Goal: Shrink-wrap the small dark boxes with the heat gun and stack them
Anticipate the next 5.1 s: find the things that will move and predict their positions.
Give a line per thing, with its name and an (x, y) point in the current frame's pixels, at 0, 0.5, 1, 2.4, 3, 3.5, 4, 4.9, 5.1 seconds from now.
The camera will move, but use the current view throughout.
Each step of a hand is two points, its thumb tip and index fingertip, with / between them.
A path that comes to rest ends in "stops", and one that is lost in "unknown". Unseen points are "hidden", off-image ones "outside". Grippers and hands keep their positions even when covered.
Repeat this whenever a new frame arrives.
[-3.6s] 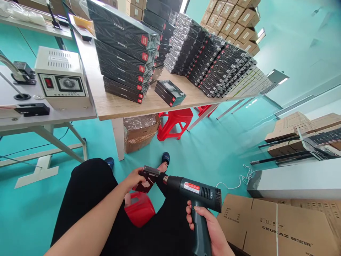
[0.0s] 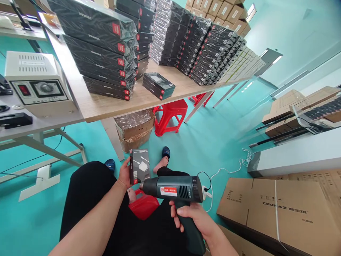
small dark product box: (140, 166) (145, 173) (145, 176) (145, 172) stops
dark teal heat gun: (177, 193) (196, 180) (183, 173) (185, 165) (184, 176) (179, 190) (173, 185) (184, 167) (180, 186)
left hand: (133, 158)/(143, 158) (141, 162)/(148, 167) (143, 164)/(149, 169) (141, 161)/(148, 166) (140, 160)/(148, 166) stops
right hand: (178, 205)/(172, 200) (193, 185)/(187, 182) (183, 178)/(177, 176) (181, 171)/(177, 169) (183, 191)/(178, 188) (181, 204)/(175, 199) (170, 206)/(165, 203) (181, 176)/(177, 173) (180, 200)/(175, 196)

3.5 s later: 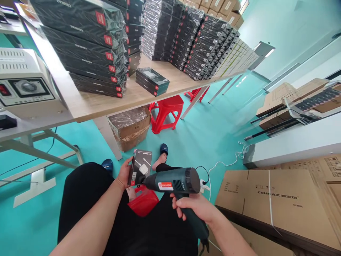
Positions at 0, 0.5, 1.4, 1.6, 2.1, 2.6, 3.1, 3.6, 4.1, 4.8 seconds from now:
small dark product box: (141, 167) (142, 167) (143, 169) (142, 168) (138, 165) (140, 165) (132, 163) (140, 163) (139, 163) (137, 163)
dark teal heat gun: (177, 186) (171, 182) (182, 163) (179, 182) (175, 185) (181, 181) (170, 179) (180, 178) (167, 183) (177, 179)
left hand: (137, 158)/(145, 161) (138, 159)/(146, 162) (138, 160)/(146, 162) (137, 158)/(146, 161) (132, 156)/(139, 161) (131, 158)/(136, 161) (132, 158)/(135, 162) (130, 158)/(133, 162) unknown
right hand: (180, 199)/(174, 195) (169, 202)/(164, 199) (179, 171)/(176, 169) (179, 195)/(175, 192) (177, 196)/(171, 191) (175, 192)/(171, 189) (171, 192)/(167, 192) (173, 188)/(170, 185) (168, 194)/(163, 190) (174, 188)/(169, 184)

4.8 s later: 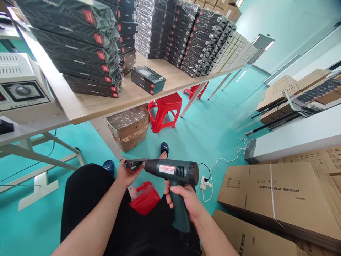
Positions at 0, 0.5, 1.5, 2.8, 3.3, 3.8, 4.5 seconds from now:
small dark product box: (135, 163) (137, 162) (134, 165) hidden hidden (137, 171) (139, 170)
dark teal heat gun: (175, 177) (182, 175) (179, 191) (183, 172) (177, 179) (171, 183) (189, 177)
right hand: (172, 186)/(167, 183) (181, 184)/(176, 181) (179, 204)/(173, 198) (182, 179)/(176, 177) (176, 193)/(171, 190) (171, 200)/(166, 196) (189, 182)/(183, 180)

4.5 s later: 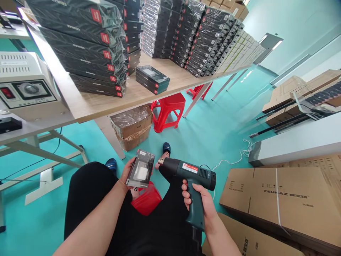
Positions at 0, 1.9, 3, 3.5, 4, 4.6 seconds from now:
small dark product box: (141, 169) hidden hidden (138, 164) (135, 162) (138, 159)
dark teal heat gun: (192, 178) (178, 158) (162, 192) (184, 179) (168, 182) (185, 180)
right hand: (192, 184)/(185, 182) (176, 169)/(171, 167) (168, 208)/(166, 209) (178, 192)/(173, 188) (168, 193)/(164, 190) (183, 190)/(176, 185)

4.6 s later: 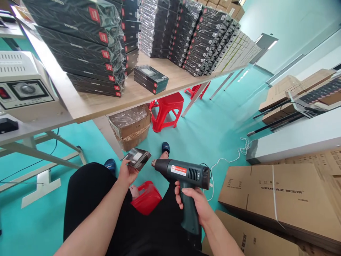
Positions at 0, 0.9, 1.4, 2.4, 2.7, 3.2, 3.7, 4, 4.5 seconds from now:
dark teal heat gun: (185, 178) (189, 176) (189, 185) (192, 178) (190, 186) (194, 177) (189, 174) (184, 172) (179, 175)
left hand: (132, 161)/(134, 156) (133, 162)/(135, 157) (129, 163)/(132, 158) (134, 162)/(137, 158) (131, 164)/(135, 159) (136, 160)/(139, 156) (137, 160)/(140, 157) stops
right hand: (183, 188)/(176, 183) (188, 183)/(181, 179) (190, 199)/(183, 193) (192, 188)/(184, 183) (191, 198)/(183, 193) (192, 184)/(185, 179) (188, 181)/(181, 177) (180, 179)/(175, 175) (180, 186)/(174, 182)

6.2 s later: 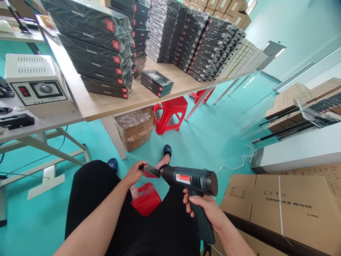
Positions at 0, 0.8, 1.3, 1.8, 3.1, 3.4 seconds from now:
small dark product box: (150, 171) (143, 175) (141, 166) (153, 169) (147, 169) (148, 170)
dark teal heat gun: (191, 186) (188, 181) (186, 199) (203, 183) (181, 183) (181, 182)
left hand: (144, 173)/(148, 164) (139, 170)/(141, 168) (137, 157)/(147, 163) (144, 173)/(149, 167) (143, 175)/(151, 169) (142, 175)/(151, 169)
right hand: (192, 198)/(185, 194) (188, 194)/(180, 188) (190, 217)/(181, 210) (203, 192)/(196, 188) (180, 198)/(174, 193) (177, 196)/(172, 191)

